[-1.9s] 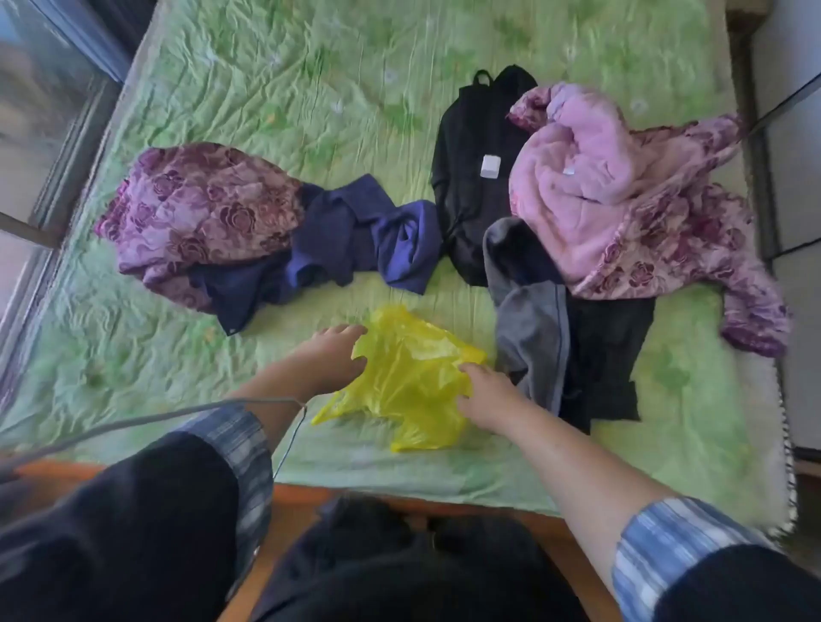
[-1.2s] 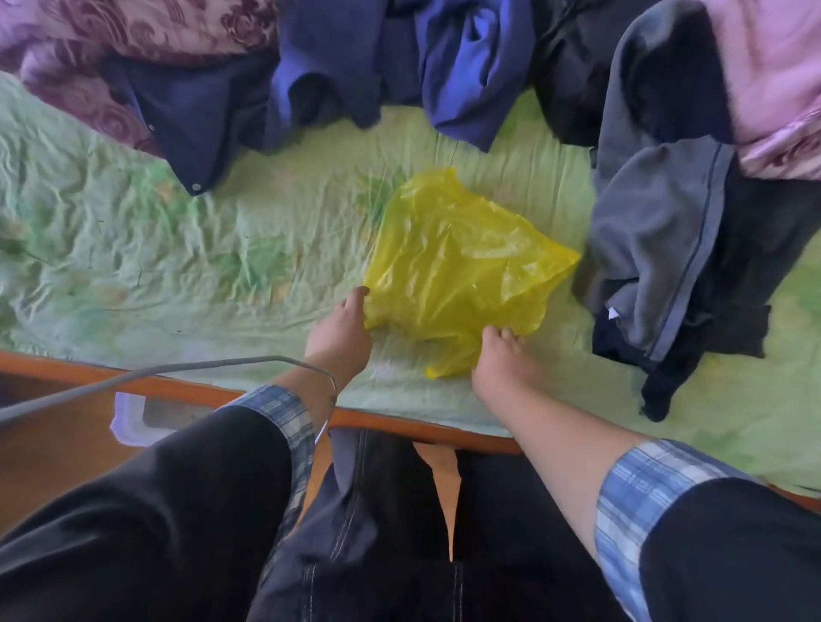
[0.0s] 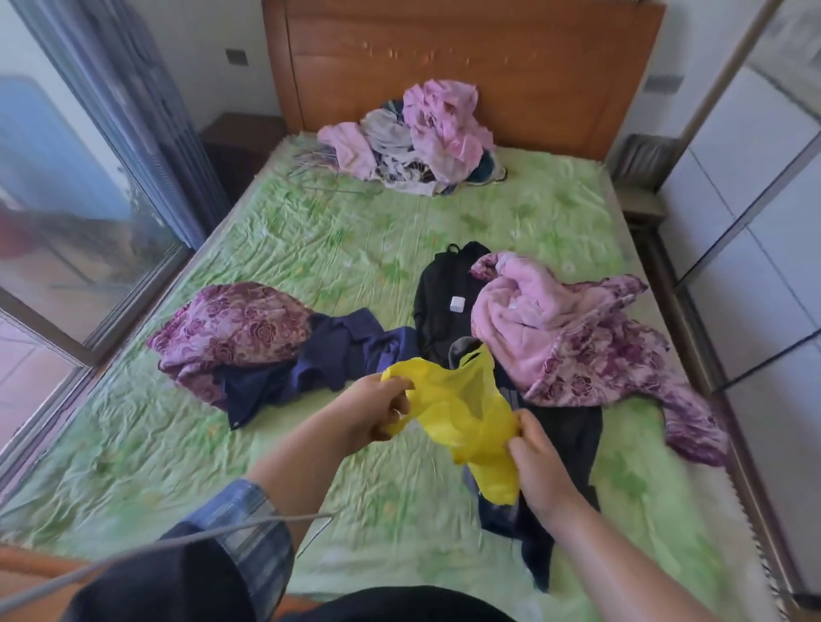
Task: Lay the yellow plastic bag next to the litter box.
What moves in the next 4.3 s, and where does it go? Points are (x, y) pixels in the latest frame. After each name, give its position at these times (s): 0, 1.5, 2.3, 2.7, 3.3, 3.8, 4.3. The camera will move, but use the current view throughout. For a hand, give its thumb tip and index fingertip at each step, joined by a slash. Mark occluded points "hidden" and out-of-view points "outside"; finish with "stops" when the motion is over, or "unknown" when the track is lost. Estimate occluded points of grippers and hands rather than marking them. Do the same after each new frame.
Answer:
yellow plastic bag: (462, 413) outside outside outside hidden hidden outside
left hand: (409, 385)/(412, 392) outside unknown
right hand: (501, 440)/(499, 441) outside outside outside unknown

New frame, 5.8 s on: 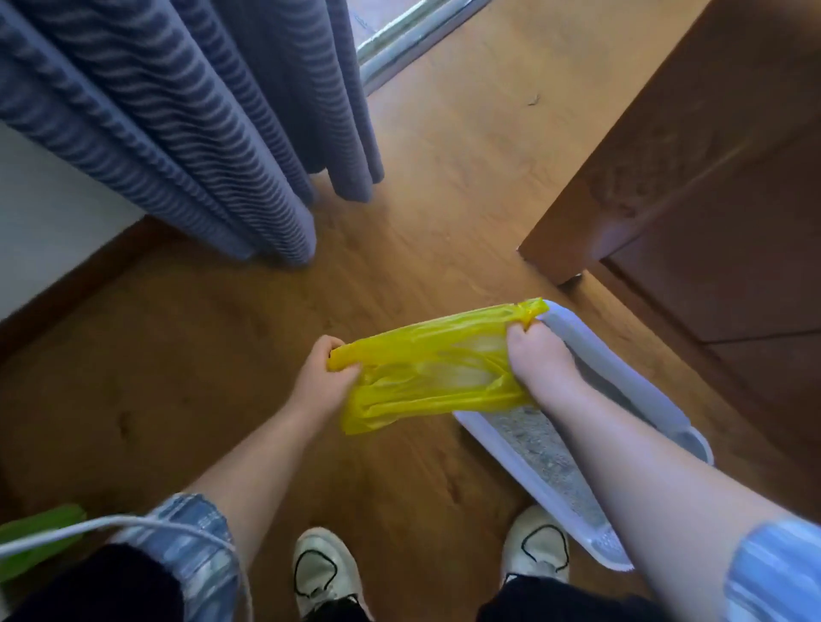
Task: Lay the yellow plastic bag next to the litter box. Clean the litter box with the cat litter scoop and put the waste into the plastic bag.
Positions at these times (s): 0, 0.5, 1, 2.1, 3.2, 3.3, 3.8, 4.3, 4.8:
yellow plastic bag: (434, 365) (413, 330) (413, 331) (420, 340) (413, 341) (411, 341) (396, 338) stops
left hand: (356, 367)/(349, 360) (358, 346)/(348, 347) (372, 348)/(383, 347) (367, 349)/(372, 334) (376, 370)/(379, 355) (370, 395)/(372, 381) outside/(302, 592) unknown
right hand: (518, 322)/(519, 338) (451, 317)/(461, 300) (443, 334)/(422, 329) (457, 331)/(437, 313) (435, 339)/(428, 323) (442, 371)/(437, 356) outside/(442, 549) unknown

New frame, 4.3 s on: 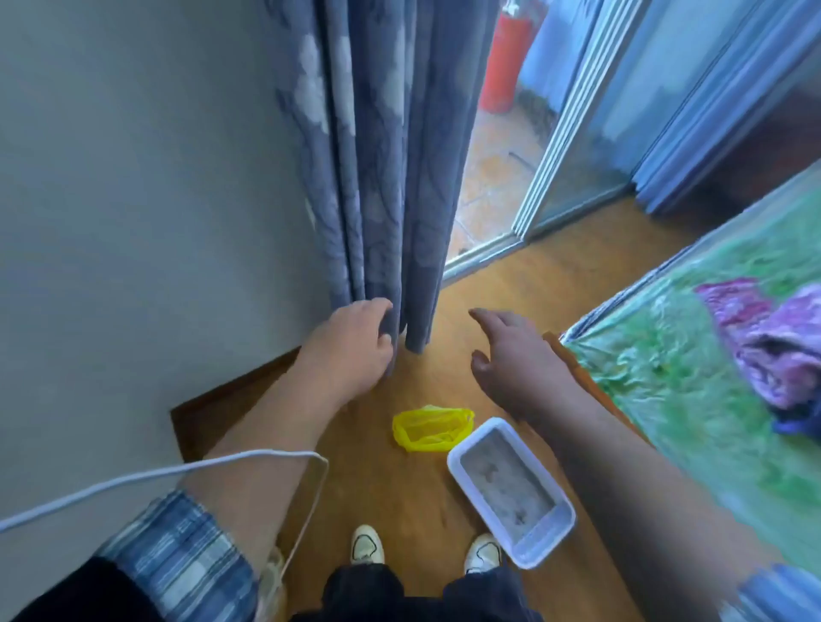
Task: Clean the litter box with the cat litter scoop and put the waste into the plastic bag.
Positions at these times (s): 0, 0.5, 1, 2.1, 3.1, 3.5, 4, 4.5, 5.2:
white slotted litter scoop: hidden hidden hidden outside (239, 597) (242, 608) outside outside (435, 447)
left hand: (385, 334)/(389, 309) (321, 165)/(304, 94) (191, 478)/(84, 397) outside outside outside outside outside (383, 461)/(386, 447)
right hand: (476, 351)/(472, 307) (487, 154)/(488, 60) (380, 350)/(332, 249) outside (255, 613)/(238, 615) (259, 612)/(246, 619) outside outside (506, 480)/(482, 446)

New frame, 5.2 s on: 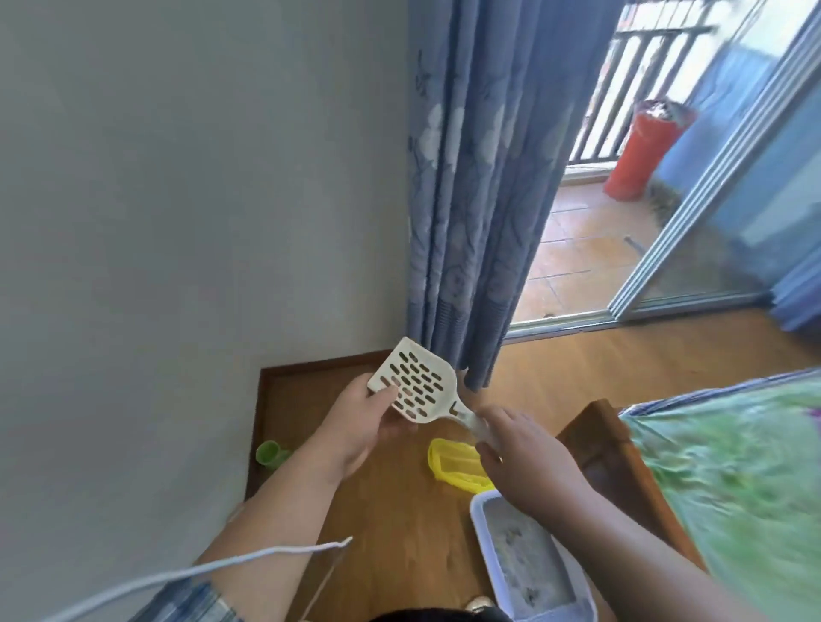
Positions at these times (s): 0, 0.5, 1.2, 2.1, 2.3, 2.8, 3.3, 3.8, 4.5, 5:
white slotted litter scoop: (432, 391) (594, 434) (562, 542) (537, 551) (530, 552) (534, 551) (525, 544) (509, 523) (524, 529) (520, 525)
left hand: (391, 389)/(398, 384) (544, 397)/(544, 391) (537, 460)/(551, 458) (511, 503)/(521, 503) (507, 502)/(510, 499) (499, 502)/(505, 499) (482, 505)/(489, 500) (479, 501)/(491, 499) (488, 503)/(499, 501) (491, 504)/(497, 501)
right hand: (480, 437)/(470, 406) (645, 496)/(638, 485) (568, 573)/(566, 573) (544, 565)/(546, 569) (542, 571)/(541, 575) (550, 577)/(549, 576) (544, 565)/(540, 562) (516, 535)/(517, 541) (535, 549)/(536, 549) (531, 544)/(531, 541)

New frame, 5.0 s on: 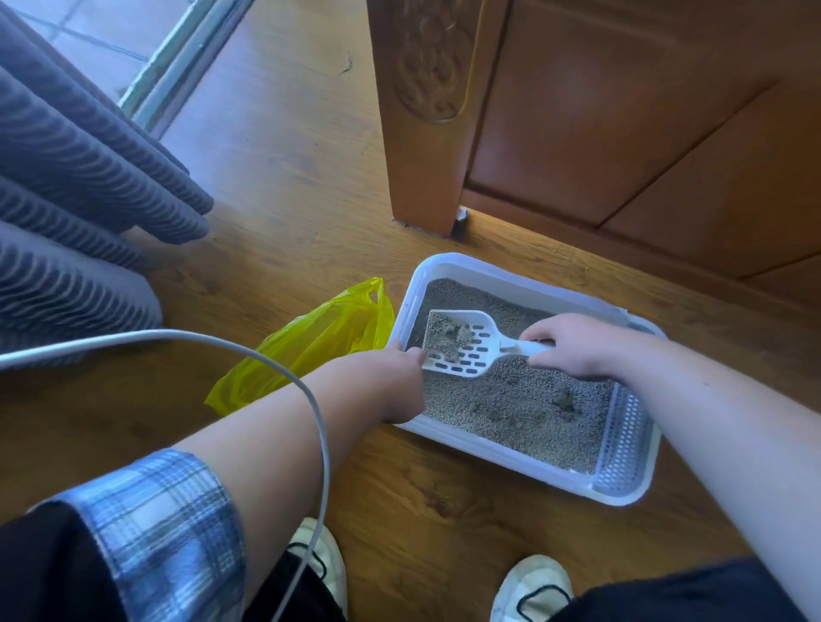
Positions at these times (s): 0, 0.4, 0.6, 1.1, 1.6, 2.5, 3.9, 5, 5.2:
white slotted litter scoop: (475, 344) (503, 334) (503, 342) (490, 328) (350, 318) (328, 312) (537, 344) (457, 336) (462, 337)
left hand: (408, 386)/(411, 361) (421, 390)/(425, 359) (423, 387)/(427, 357) (416, 383)/(417, 366) (296, 385)/(298, 361) (318, 371)/(319, 352) (420, 353)/(419, 304) (393, 410)/(413, 309) (394, 410)/(414, 308)
right hand: (526, 359)/(516, 352) (557, 355)/(546, 345) (557, 360)/(547, 350) (547, 347)/(536, 341) (405, 314)/(400, 307) (401, 304)/(384, 306) (582, 349)/(588, 354) (487, 363)/(478, 353) (501, 368)/(491, 357)

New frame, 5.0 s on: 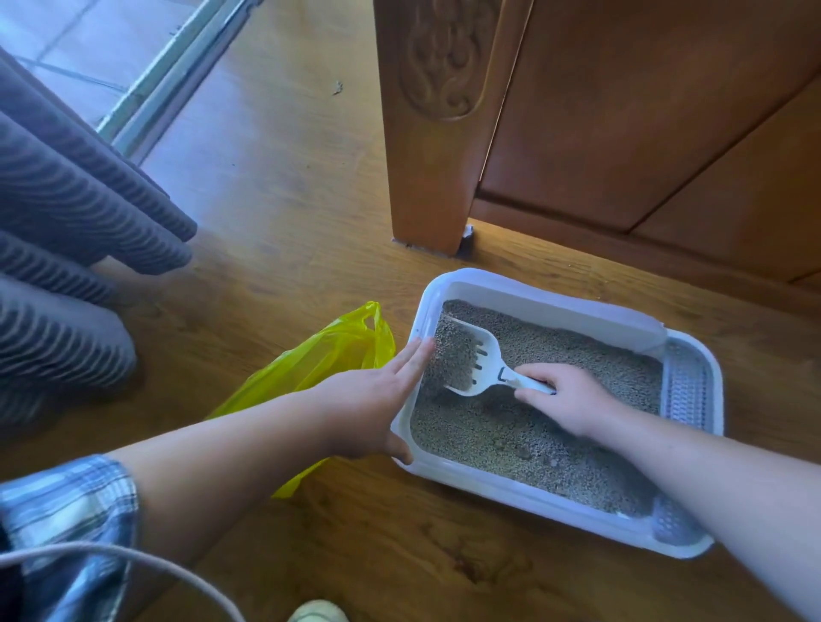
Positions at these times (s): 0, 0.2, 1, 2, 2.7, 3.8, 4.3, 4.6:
white slotted litter scoop: (477, 362) (483, 362) (530, 364) (624, 456) (522, 439) (508, 385) (539, 376) (501, 308)
left hand: (412, 456)/(429, 333) (413, 455)/(430, 331) (413, 459)/(433, 329) (476, 475)/(473, 466) (444, 420)/(474, 366) (437, 424)/(433, 332) (448, 384)/(442, 308) (424, 368)/(409, 295)
right hand: (514, 391)/(503, 380) (531, 396)/(519, 384) (577, 403)/(568, 396) (688, 448)/(694, 447) (552, 452)/(546, 449) (556, 421)/(543, 408) (583, 416)/(579, 419) (551, 356)/(545, 357)

